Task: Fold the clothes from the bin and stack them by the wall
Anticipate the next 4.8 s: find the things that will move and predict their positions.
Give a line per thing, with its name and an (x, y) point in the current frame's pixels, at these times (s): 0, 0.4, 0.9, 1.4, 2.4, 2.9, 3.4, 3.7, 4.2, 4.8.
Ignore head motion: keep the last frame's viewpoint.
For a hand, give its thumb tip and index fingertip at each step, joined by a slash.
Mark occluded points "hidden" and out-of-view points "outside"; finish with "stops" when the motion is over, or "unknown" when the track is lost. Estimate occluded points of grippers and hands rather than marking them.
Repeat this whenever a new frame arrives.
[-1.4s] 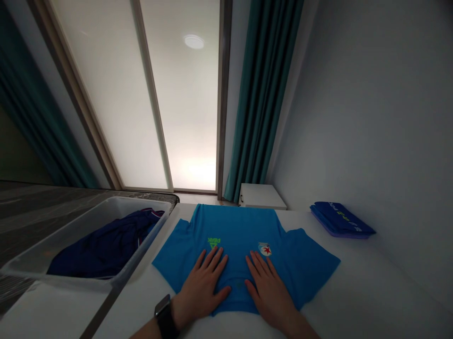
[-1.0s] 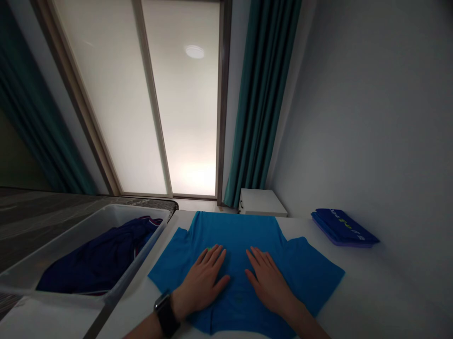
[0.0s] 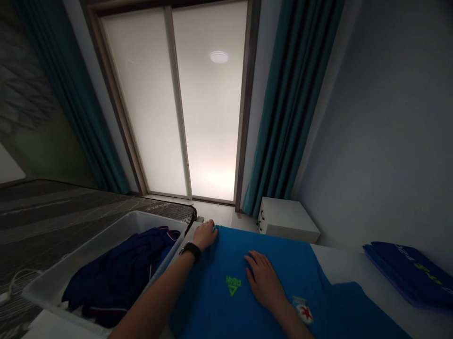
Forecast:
left hand: (216, 230)/(215, 228) (216, 223)/(214, 226) (212, 225)/(210, 225) (209, 245)/(207, 241) (225, 236)/(220, 225) (212, 229)/(210, 230) (215, 220)/(212, 217) (210, 224)/(212, 223) (213, 223)/(213, 224) (226, 239)/(222, 228)

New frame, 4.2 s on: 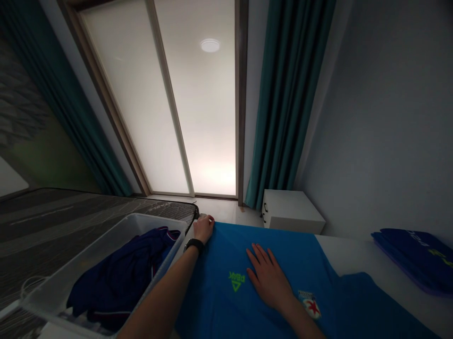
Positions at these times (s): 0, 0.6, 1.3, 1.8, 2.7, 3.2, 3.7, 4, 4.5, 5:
left hand: (213, 220)/(213, 221) (227, 235)/(223, 224) (239, 248)/(236, 232) (240, 247)/(235, 232) (239, 247)/(235, 231) (239, 247)/(235, 231) (239, 247)/(235, 232) (260, 268)/(257, 246) (248, 282)/(249, 256) (238, 298)/(241, 267)

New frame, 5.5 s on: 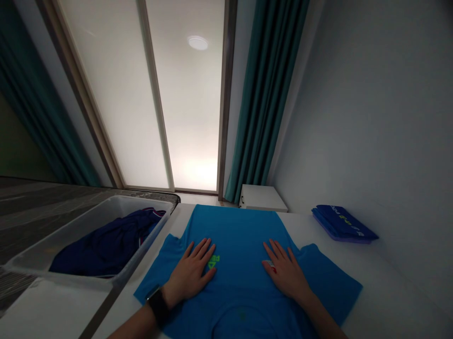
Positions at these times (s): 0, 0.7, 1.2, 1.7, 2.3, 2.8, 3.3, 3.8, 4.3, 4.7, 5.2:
left hand: (214, 269)/(218, 245) (215, 273)/(218, 249) (256, 239)/(259, 226) (270, 221)/(271, 217) (272, 224)/(271, 216) (271, 224)/(271, 216) (271, 223)/(269, 214) (268, 222)/(268, 213) (228, 216)/(226, 208) (202, 215)/(198, 208) (200, 215)/(200, 209)

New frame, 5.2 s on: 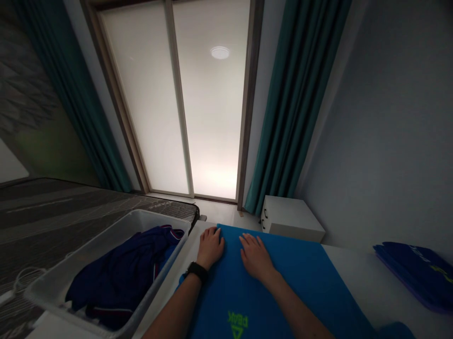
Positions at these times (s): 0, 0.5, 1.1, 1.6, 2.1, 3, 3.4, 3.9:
light blue T-shirt: (273, 299) (270, 294) (272, 293) (271, 294) (271, 297) (272, 309) stops
left hand: (221, 238)/(221, 230) (216, 229)/(220, 228) (223, 219)/(220, 217) (217, 221)/(218, 221) (215, 223)/(219, 222) (233, 242)/(234, 232) (235, 242)/(234, 231) (255, 288)/(253, 263)
right hand: (242, 248)/(239, 236) (226, 249)/(223, 238) (227, 248)/(223, 239) (225, 249)/(224, 238) (232, 246)/(236, 234) (235, 247)/(239, 235) (275, 259)/(279, 245) (279, 274)/(283, 256)

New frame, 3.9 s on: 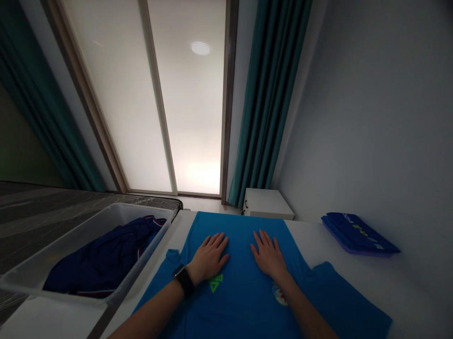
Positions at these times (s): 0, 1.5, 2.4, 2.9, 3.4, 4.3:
left hand: (230, 256)/(230, 239) (230, 289)/(233, 261) outside/(239, 306) (203, 327)/(216, 293) unknown
right hand: (251, 244)/(255, 232) (240, 290)/(245, 264) (243, 303)/(248, 273) (244, 300)/(244, 276) (207, 309)/(197, 303) (210, 312)/(200, 312)

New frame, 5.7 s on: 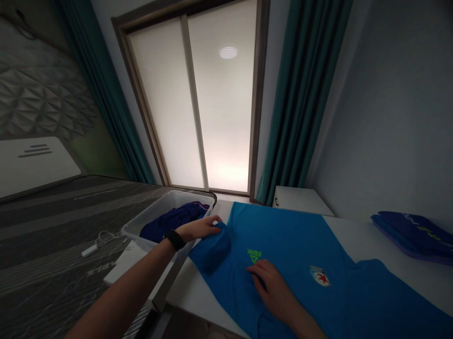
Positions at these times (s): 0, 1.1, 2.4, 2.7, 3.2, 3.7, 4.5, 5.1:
left hand: (223, 232)/(226, 225) (223, 222)/(224, 212) (223, 232)/(229, 226) (223, 231)/(227, 231) stops
right hand: (253, 274)/(244, 271) (252, 223)/(252, 229) (264, 227)/(264, 215) (267, 233)/(265, 219) (266, 228)/(262, 219) (243, 221)/(243, 221) (243, 219)/(238, 211) (260, 224)/(258, 220)

